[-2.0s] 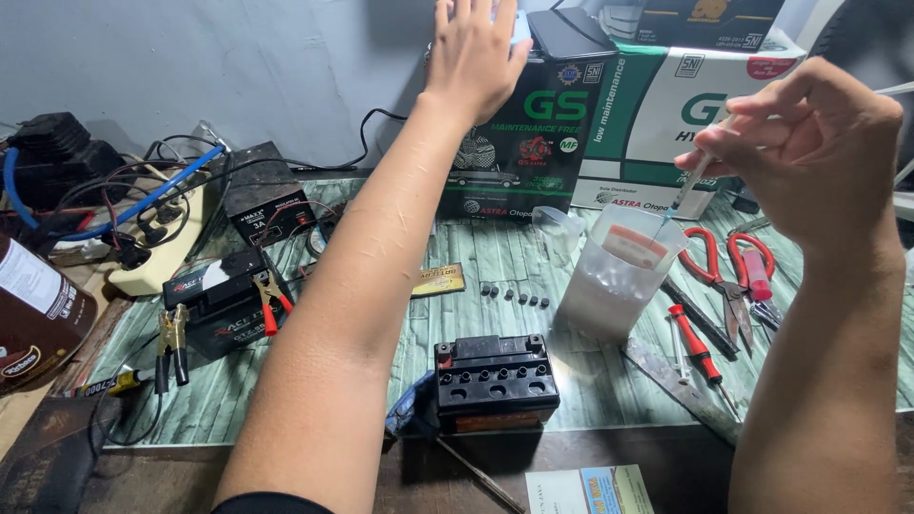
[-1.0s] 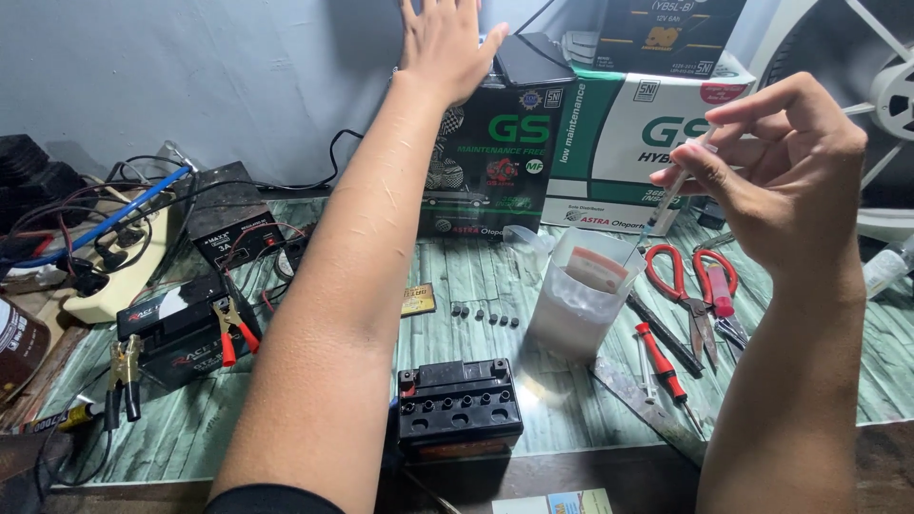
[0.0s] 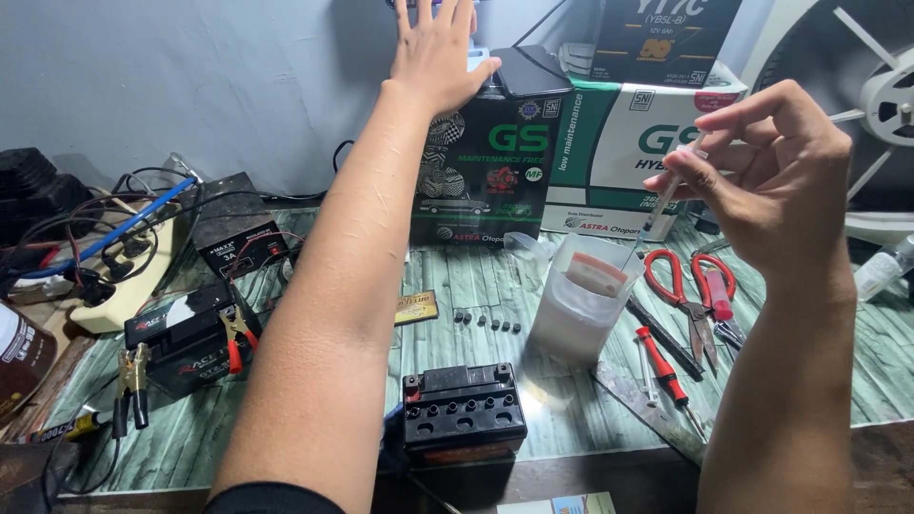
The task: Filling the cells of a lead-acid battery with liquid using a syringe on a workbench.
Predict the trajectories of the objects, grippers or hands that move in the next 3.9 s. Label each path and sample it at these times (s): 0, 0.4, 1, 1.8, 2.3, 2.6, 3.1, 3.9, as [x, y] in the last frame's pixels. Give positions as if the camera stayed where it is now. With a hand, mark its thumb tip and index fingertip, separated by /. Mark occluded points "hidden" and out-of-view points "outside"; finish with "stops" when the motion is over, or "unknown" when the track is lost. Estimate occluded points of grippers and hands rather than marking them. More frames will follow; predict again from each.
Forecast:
small clear syringe with white plunger: [673, 186] [673, 182] [509, 313] [464, 321] [457, 337] [447, 358] stops
left hand: [500, 56]/[471, 28] [483, 77]/[462, 56] [484, 369]/[478, 333] [460, 355]/[432, 352] [449, 372]/[437, 362] [445, 381]/[420, 362] [448, 384]/[418, 366] [444, 384]/[435, 371]
right hand: [664, 161]/[707, 135] [666, 163]/[704, 139] [498, 301]/[525, 258] [455, 325]/[474, 294] [453, 335]/[461, 313] [447, 352]/[455, 341] [440, 354]/[449, 346] [439, 351]/[456, 346]

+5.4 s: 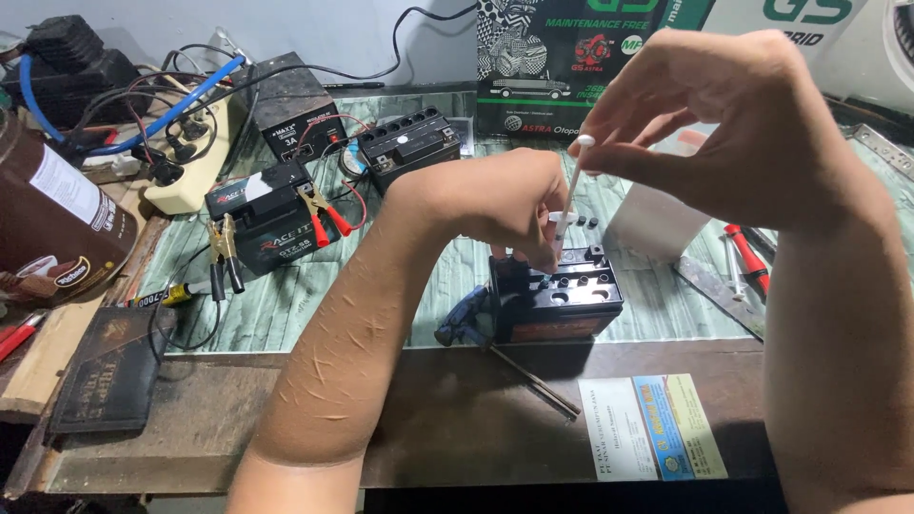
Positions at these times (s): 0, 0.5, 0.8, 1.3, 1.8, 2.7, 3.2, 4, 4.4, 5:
right hand: [575, 162]/[597, 135] [555, 216]/[594, 212] [556, 208]/[588, 204] [570, 168]/[601, 165] [569, 174]/[594, 177] [564, 176]/[592, 171] [563, 185]/[592, 185] [570, 137]/[607, 146] [561, 163]/[596, 169] [560, 176]/[593, 178]

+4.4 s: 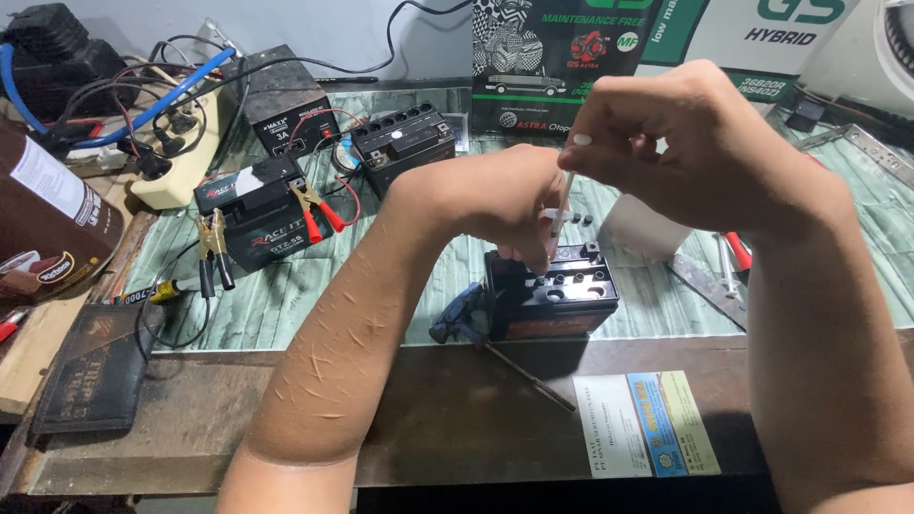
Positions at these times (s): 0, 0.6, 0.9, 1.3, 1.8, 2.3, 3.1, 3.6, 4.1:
left hand: [533, 268]/[537, 252] [532, 264]/[532, 253] [537, 271]/[534, 250] [536, 272]/[532, 252] [535, 271]/[537, 255] [538, 271]/[535, 248] [536, 274]/[539, 252] [535, 275]/[538, 261] [539, 275]/[554, 241]
right hand: [560, 160]/[596, 166] [559, 173]/[592, 175] [564, 176]/[597, 178] [564, 159]/[604, 170] [558, 158]/[593, 163] [559, 156]/[598, 163] [554, 175]/[591, 180] [565, 142]/[597, 125] [552, 174]/[599, 190]

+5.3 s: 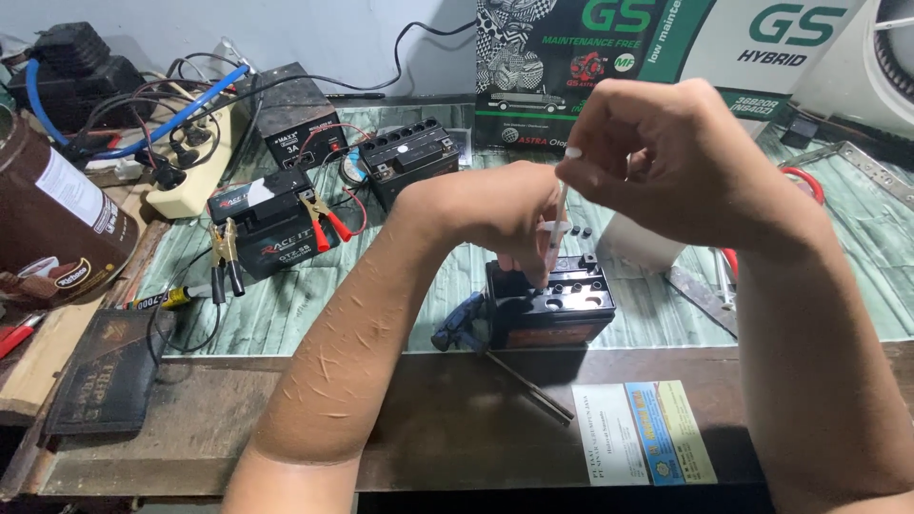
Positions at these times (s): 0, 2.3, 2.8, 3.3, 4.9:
left hand: [535, 290]/[540, 273] outside unknown
right hand: [567, 172]/[590, 169] [554, 283]/[557, 218] [557, 280]/[560, 217] [559, 271]/[559, 205] [569, 289]/[560, 215]

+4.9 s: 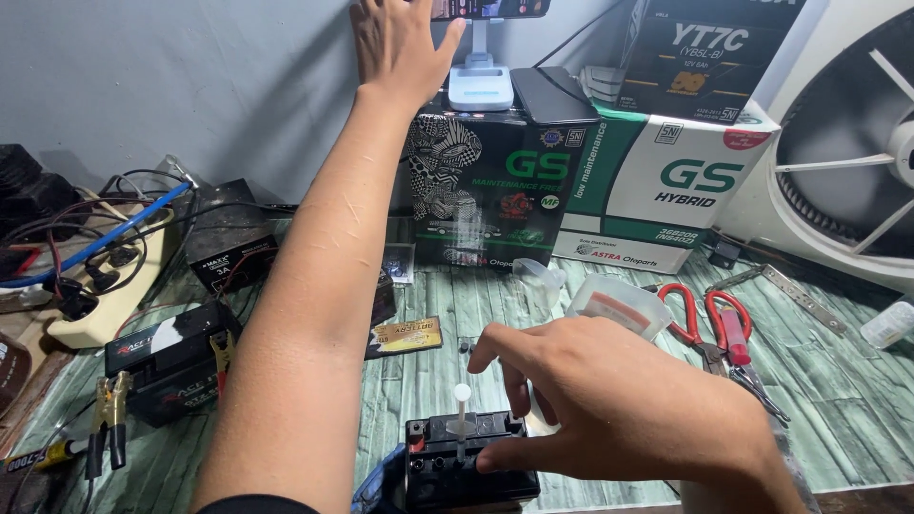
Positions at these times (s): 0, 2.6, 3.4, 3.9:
left hand: [460, 17]/outside [415, 27]/[394, 17] [460, 461]/[487, 380] [460, 442]/[467, 421]
right hand: [486, 473]/[479, 379] [457, 412]/[492, 394] [444, 415]/[476, 411] [457, 401]/[492, 402]

